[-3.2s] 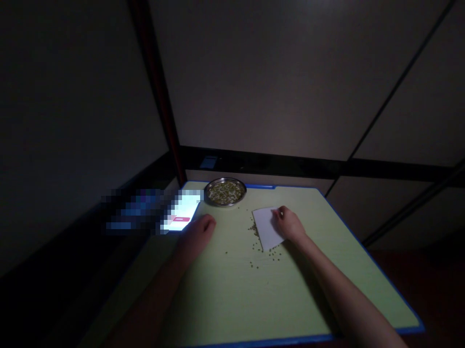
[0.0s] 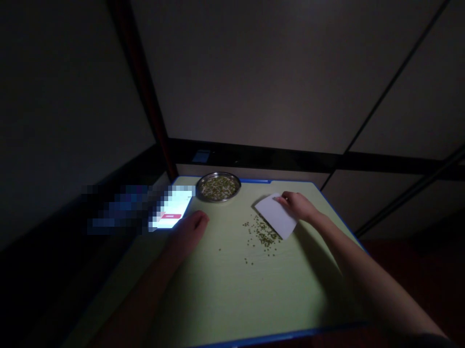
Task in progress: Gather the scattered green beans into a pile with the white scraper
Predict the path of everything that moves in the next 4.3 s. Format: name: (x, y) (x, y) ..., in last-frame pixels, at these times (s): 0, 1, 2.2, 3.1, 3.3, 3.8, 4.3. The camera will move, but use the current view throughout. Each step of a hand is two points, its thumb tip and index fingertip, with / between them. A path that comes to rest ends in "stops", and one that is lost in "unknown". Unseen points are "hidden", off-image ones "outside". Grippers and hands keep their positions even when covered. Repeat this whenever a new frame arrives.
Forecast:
white plastic scraper: (277, 216) (269, 216) (282, 236) (267, 220) (271, 211) (277, 217) (289, 207)
loose green beans: (264, 233) (265, 233) (264, 233) (252, 219) (268, 225) (258, 222) (270, 219)
right hand: (277, 198)/(282, 203) (276, 221)/(273, 219) (275, 209)/(281, 215) (260, 201)/(267, 204) (265, 191)/(272, 195) (275, 199)/(282, 203) (287, 189)/(294, 192)

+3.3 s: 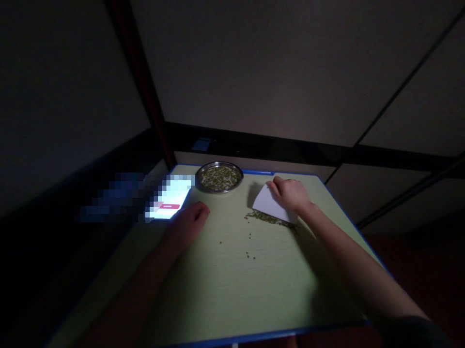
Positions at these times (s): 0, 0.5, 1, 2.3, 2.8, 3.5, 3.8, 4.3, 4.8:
white plastic scraper: (273, 204) (279, 211) (291, 200) (273, 211) (273, 212) (307, 208) (295, 216) (256, 210) (262, 216)
loose green beans: (270, 218) (259, 215) (272, 212) (268, 223) (267, 229) (271, 219) (266, 218) (264, 232) (267, 234)
right hand: (268, 184)/(275, 187) (278, 192)/(285, 196) (290, 182)/(297, 186) (271, 194)/(278, 197) (271, 195)/(277, 198) (309, 192)/(316, 195) (293, 200)/(298, 203) (251, 192)/(258, 194) (259, 196)/(267, 199)

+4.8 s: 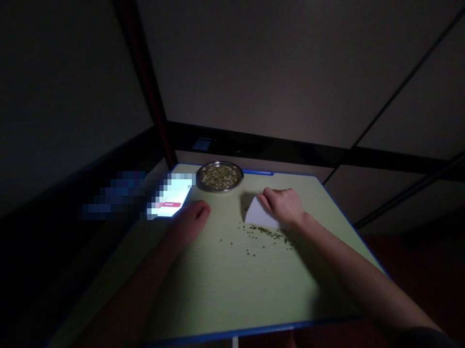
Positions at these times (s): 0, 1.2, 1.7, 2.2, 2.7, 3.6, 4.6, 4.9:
white plastic scraper: (262, 215) (283, 213) (297, 229) (280, 236) (273, 234) (263, 229) (266, 223) (250, 223)
loose green beans: (267, 233) (262, 224) (265, 225) (262, 224) (261, 231) (260, 245) (260, 249) (260, 255)
right hand: (259, 195)/(267, 198) (282, 197)/(290, 198) (299, 210)/(305, 215) (280, 217)/(288, 222) (273, 215)/(280, 219) (264, 210)/(273, 214) (261, 205)/(270, 209) (246, 204)/(256, 207)

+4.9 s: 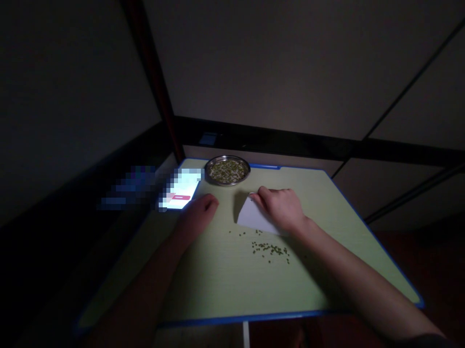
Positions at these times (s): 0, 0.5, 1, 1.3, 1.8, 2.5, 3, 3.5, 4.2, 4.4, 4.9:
white plastic scraper: (257, 216) (259, 222) (273, 224) (269, 225) (272, 216) (272, 221) (276, 230) (298, 209) (268, 214) (251, 214) (233, 216)
loose green beans: (267, 246) (270, 249) (266, 239) (266, 240) (265, 238) (266, 239) (266, 237) (270, 222) (271, 248) (273, 245) (276, 234)
right hand: (254, 197)/(263, 200) (256, 201)/(265, 205) (268, 212)/(281, 213) (261, 215)/(273, 216) (266, 203)/(279, 204) (268, 207)/(281, 210) (271, 212)/(283, 216) (295, 189)/(306, 194) (262, 193)/(272, 197) (247, 193)/(258, 197) (229, 204)/(242, 203)

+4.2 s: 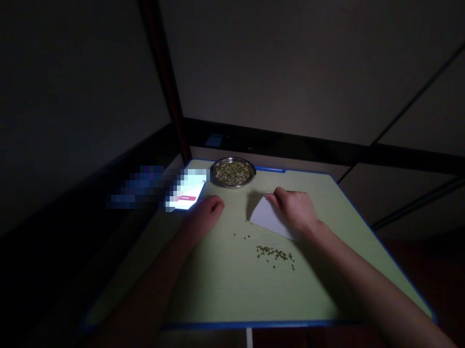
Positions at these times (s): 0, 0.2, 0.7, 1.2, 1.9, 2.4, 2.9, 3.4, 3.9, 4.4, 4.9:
white plastic scraper: (272, 217) (255, 217) (239, 219) (240, 240) (313, 242) (317, 258) (318, 269) (327, 276) (334, 281) (329, 277) (325, 268)
loose green beans: (275, 252) (277, 249) (281, 238) (282, 231) (283, 222) stops
right hand: (267, 196)/(277, 201) (253, 196)/(263, 200) (235, 206)/(247, 206) (235, 233)/(245, 223) (312, 222)/(319, 229) (317, 235)/(322, 242) (316, 245)/(324, 252) (329, 256)/(339, 263) (332, 259)/(339, 265) (328, 256)/(338, 262) (326, 249)/(336, 257)

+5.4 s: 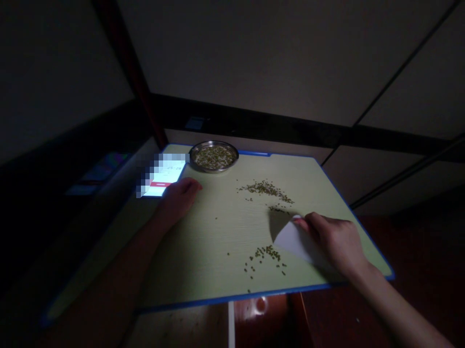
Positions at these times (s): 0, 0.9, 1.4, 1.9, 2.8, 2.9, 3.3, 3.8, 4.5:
white plastic scraper: (299, 240) (295, 237) (299, 227) (298, 234) (298, 232) (298, 232) (301, 229) (291, 232) (292, 232)
right hand: (303, 223)/(311, 229) (294, 221)/(305, 226) (296, 206)/(309, 212) (297, 211)/(309, 218) (298, 207)/(311, 215) (298, 207)/(311, 215) (301, 205)/(313, 212) (292, 209)/(303, 217) (289, 210)/(304, 217)

